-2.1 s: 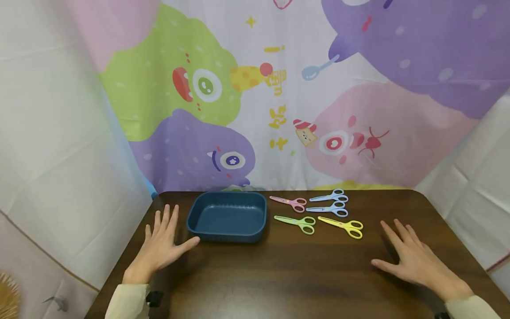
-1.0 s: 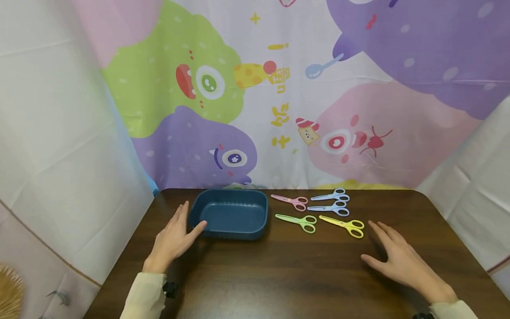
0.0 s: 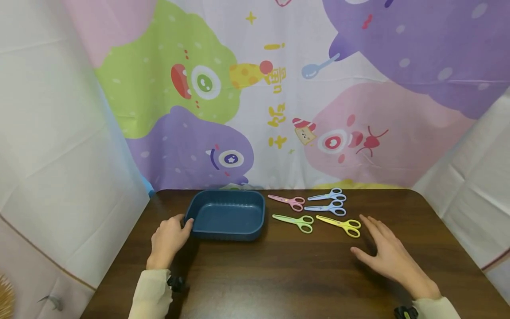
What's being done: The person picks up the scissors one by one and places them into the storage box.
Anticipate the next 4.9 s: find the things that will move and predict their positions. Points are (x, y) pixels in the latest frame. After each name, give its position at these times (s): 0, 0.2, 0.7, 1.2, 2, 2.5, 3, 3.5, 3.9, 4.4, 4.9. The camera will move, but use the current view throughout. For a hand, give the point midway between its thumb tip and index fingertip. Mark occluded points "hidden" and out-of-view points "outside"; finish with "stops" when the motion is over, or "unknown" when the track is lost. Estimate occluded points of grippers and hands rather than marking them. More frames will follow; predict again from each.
right hand: (347, 228) (347, 228) (349, 225) (352, 220) (354, 217) (351, 223) (349, 227) (349, 225) (347, 225) stops

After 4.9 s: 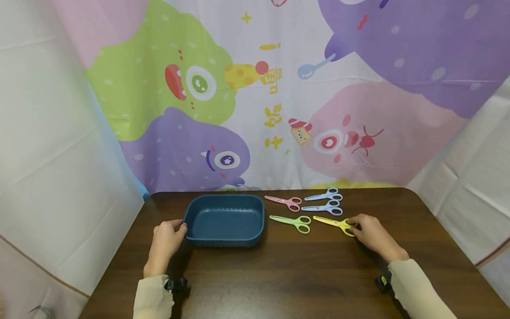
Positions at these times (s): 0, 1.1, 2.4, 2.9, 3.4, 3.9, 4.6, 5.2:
yellow scissors: (339, 224) (340, 225) (332, 222) (324, 214) (313, 209) (300, 203) (282, 191) (262, 186)
right hand: (341, 223) (340, 225) (334, 220) (325, 213) (313, 209) (302, 203) (285, 191) (266, 185)

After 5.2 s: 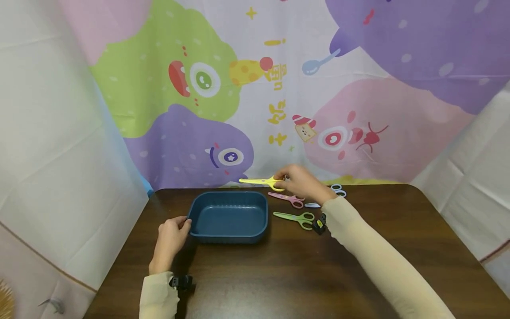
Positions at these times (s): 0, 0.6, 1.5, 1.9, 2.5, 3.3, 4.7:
yellow scissors: (266, 183) (248, 186) (234, 191) (229, 192) (223, 200) (222, 211) (226, 229)
right hand: (270, 182) (252, 184) (238, 189) (234, 191) (228, 199) (227, 207) (238, 212)

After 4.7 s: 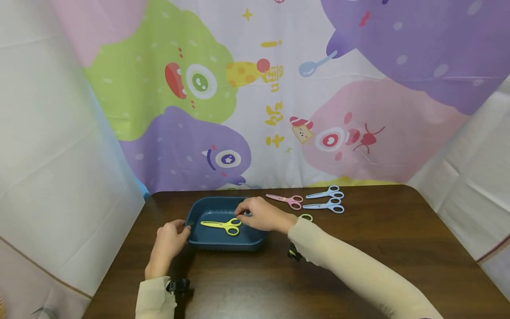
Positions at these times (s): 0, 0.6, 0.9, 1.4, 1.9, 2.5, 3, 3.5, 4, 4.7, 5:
dark blue storage box: (226, 224) (226, 225) (227, 226) (225, 228) (225, 229) (226, 234) stops
right hand: (235, 215) (265, 212) (270, 213) (273, 206) (284, 205) (291, 204) (301, 207) (310, 212) (302, 215) (298, 220) (298, 221)

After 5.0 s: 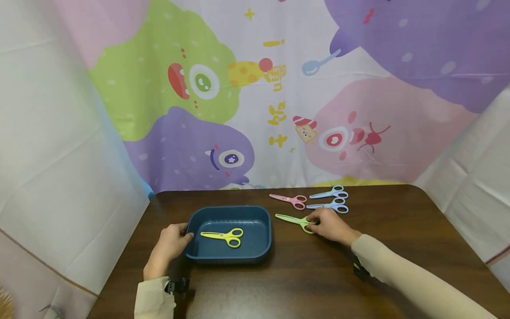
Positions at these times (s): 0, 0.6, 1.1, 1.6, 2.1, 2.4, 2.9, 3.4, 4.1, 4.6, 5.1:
green scissors: (299, 222) (300, 223) (302, 220) (303, 212) (301, 205) (297, 203) (284, 200) (269, 205) (250, 213) (241, 216) (228, 219)
right hand: (301, 221) (302, 222) (305, 219) (306, 211) (304, 204) (300, 200) (287, 199) (273, 203) (256, 210) (248, 214) (236, 217)

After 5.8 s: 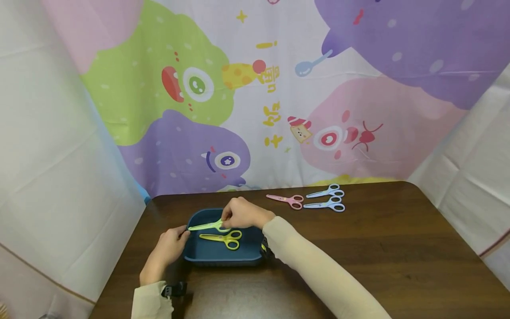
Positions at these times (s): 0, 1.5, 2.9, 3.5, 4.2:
right hand: (221, 222) (225, 224) (222, 220) (227, 214) (250, 203)

